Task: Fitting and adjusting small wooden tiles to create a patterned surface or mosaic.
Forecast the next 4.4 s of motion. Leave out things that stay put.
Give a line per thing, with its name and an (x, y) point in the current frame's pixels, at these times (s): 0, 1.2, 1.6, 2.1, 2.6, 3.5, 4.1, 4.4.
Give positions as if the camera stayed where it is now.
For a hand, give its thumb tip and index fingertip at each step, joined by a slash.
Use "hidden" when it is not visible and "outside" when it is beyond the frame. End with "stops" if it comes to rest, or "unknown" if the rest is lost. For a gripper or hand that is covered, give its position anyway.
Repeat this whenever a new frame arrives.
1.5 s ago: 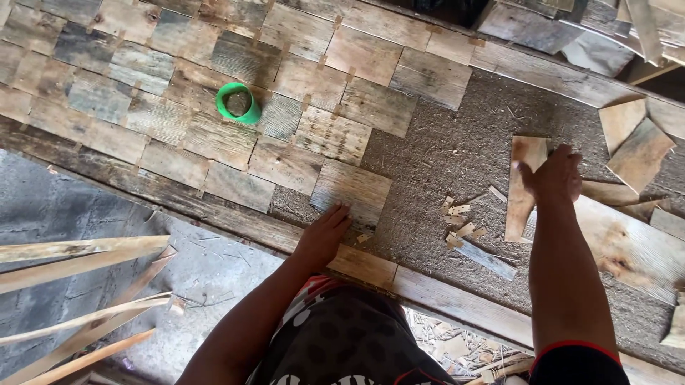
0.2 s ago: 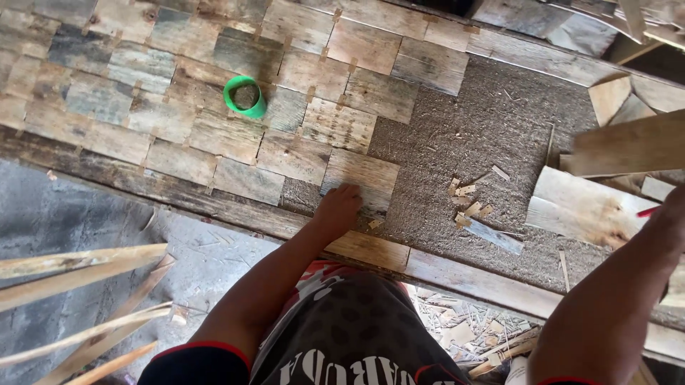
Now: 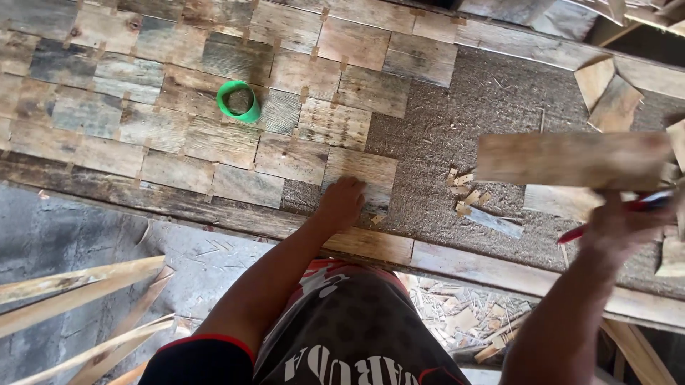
long tan wooden strip: (573, 160) (353, 207) (353, 207) (353, 203) stops
red utility knife: (610, 219) (395, 251) (394, 251) (394, 248) (405, 226) (404, 222) (405, 218) (403, 213)
left hand: (363, 196)/(362, 191) (367, 213)/(364, 194) (362, 218)/(362, 191) (355, 221)/(364, 191) (351, 206)/(362, 187) (347, 211)/(361, 184) stops
right hand: (603, 184)/(646, 177) (389, 228)/(396, 227) (390, 226)/(397, 225) (390, 222)/(396, 222) (388, 220)/(401, 232) (385, 218)/(403, 222) (385, 216)/(404, 218) (390, 210)/(404, 209)

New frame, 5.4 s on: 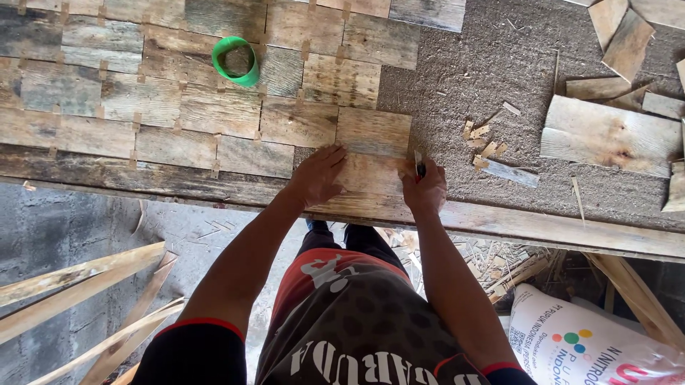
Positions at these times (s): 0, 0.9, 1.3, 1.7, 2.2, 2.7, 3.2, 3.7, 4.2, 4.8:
red utility knife: (421, 171) (419, 174) (419, 173) (418, 171) (418, 172) (417, 168) (437, 171) (360, 154) stops
left hand: (343, 193)/(345, 157) (344, 193)/(345, 156) (344, 193)/(345, 156) (343, 192)/(345, 156) (342, 192)/(345, 157) (346, 191)/(350, 169) (358, 193)/(359, 168) stops
right hand: (404, 176)/(422, 163) (402, 177)/(422, 163) (400, 175)/(419, 164) (399, 175)/(420, 161) (399, 177)/(420, 163) (397, 177)/(419, 164) (426, 161)/(437, 148) (374, 156)/(363, 147) (374, 158)/(362, 150) (376, 161)/(361, 151)

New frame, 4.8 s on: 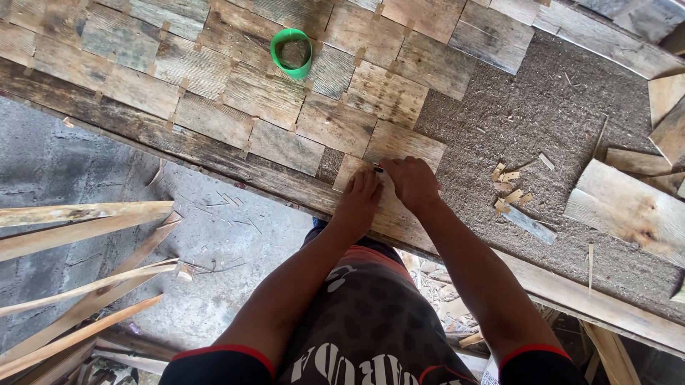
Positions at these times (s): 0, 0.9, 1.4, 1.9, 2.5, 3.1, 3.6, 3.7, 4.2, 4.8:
red utility knife: (380, 169) (384, 172) (403, 178) (401, 178) (420, 186) (430, 191) (445, 198) (455, 201) (447, 203) (430, 231)
right hand: (397, 176)/(385, 163) (400, 179)/(387, 166) (419, 183)/(402, 169) (416, 184)/(403, 171) (434, 193)/(420, 180) (447, 197)/(429, 183) (459, 204)/(444, 194) (465, 207)/(451, 196) (436, 208)/(446, 199) (418, 212)/(425, 221)

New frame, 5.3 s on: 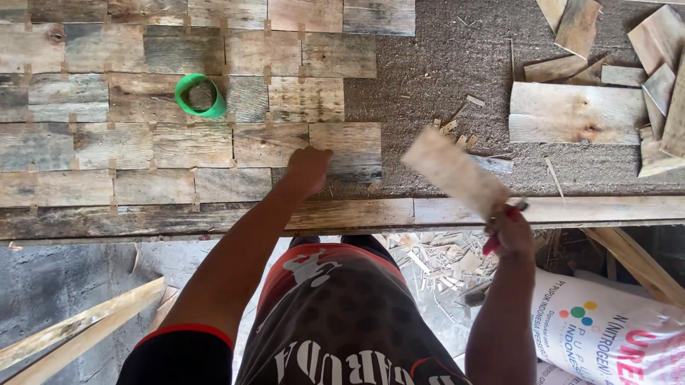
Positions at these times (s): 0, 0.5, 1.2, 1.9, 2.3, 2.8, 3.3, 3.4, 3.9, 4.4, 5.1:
long tan wooden strip: (456, 171) (542, 153) (529, 153) stops
red utility knife: (503, 229) (526, 220) (392, 191) (426, 213) (467, 224) (472, 210) (490, 195) (498, 187) (543, 171) (497, 144) (496, 141)
tan and grey rectangular wooden tile: (346, 147) (346, 147) (346, 147) (341, 142) (336, 143) (331, 142) (328, 145) stops
narrow grey wood offcut: hidden hidden (345, 174) (386, 186) (479, 172) (480, 157) (507, 140) (511, 135) (540, 119) stops
left hand: (318, 176)/(327, 161) (311, 173)/(330, 158) (324, 159)/(335, 157) (326, 158)/(335, 156) (326, 170)/(332, 151) (334, 153)/(323, 120) (331, 155)/(319, 122) (331, 156)/(319, 123) (340, 167)/(320, 133) (357, 216)/(346, 182) (356, 224)/(340, 192)
right hand: (494, 210)/(490, 209) (528, 200)/(524, 200) (377, 176)/(381, 176) (418, 199)/(418, 200) (486, 206)/(477, 202) (482, 189)/(476, 188) (499, 174)/(499, 171) (507, 168)/(508, 166) (554, 149)/(555, 152) (487, 148)/(499, 141) (485, 148)/(502, 139)

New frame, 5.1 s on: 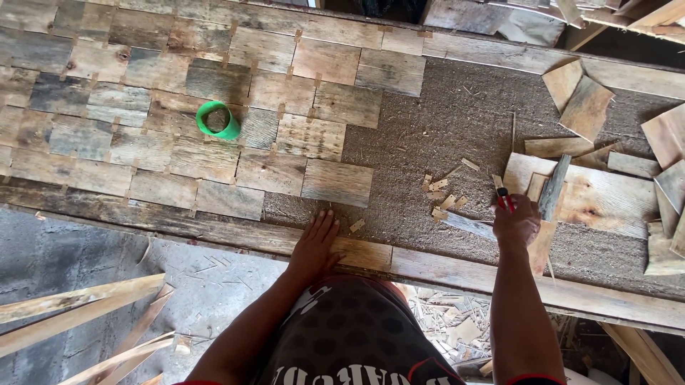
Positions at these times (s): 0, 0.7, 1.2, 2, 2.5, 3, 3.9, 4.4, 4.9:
small piece of brown paper tape: (358, 225) (358, 225) (355, 221) (270, 175) (240, 144) (224, 132) (237, 129) (221, 128) (225, 131)
left hand: (345, 254)/(336, 220) (334, 235)/(330, 211) (268, 201)/(257, 192) (266, 167)/(273, 171) (228, 143)/(234, 143) (212, 129)/(212, 128) (226, 124)/(208, 130) (211, 126)/(199, 116) (213, 129)/(194, 117)
right hand: (492, 206)/(512, 200) (428, 206)/(426, 207) (352, 223)/(355, 214) (258, 169)/(260, 167) (239, 138)/(238, 141) (224, 129)/(235, 134) (233, 128)/(241, 134) (225, 126)/(233, 130) (228, 125)/(245, 123)

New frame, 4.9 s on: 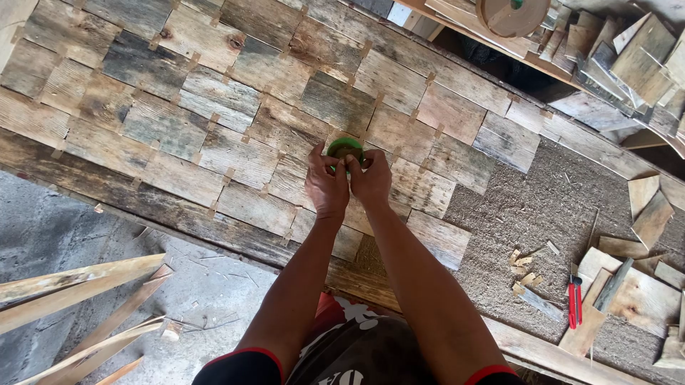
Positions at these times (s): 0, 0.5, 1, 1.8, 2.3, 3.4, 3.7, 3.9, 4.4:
small piece of brown paper tape: (342, 160) (347, 167) (430, 190) (421, 199) (419, 200) (418, 199) (419, 200) (419, 202) (426, 206)
left hand: (339, 161)/(322, 141) (343, 172)/(322, 158) (395, 217)/(395, 210) (415, 243)/(414, 223) (406, 244)/(411, 224) (408, 245)/(412, 227) (410, 243)/(412, 228) stops
right hand: (350, 157)/(365, 157) (370, 161)/(368, 162) (427, 190)/(427, 192) (423, 198)/(425, 199) (423, 199)/(425, 199) (420, 199)/(431, 195) (420, 199)/(432, 194) (420, 202)/(432, 194) (429, 208)/(440, 197)

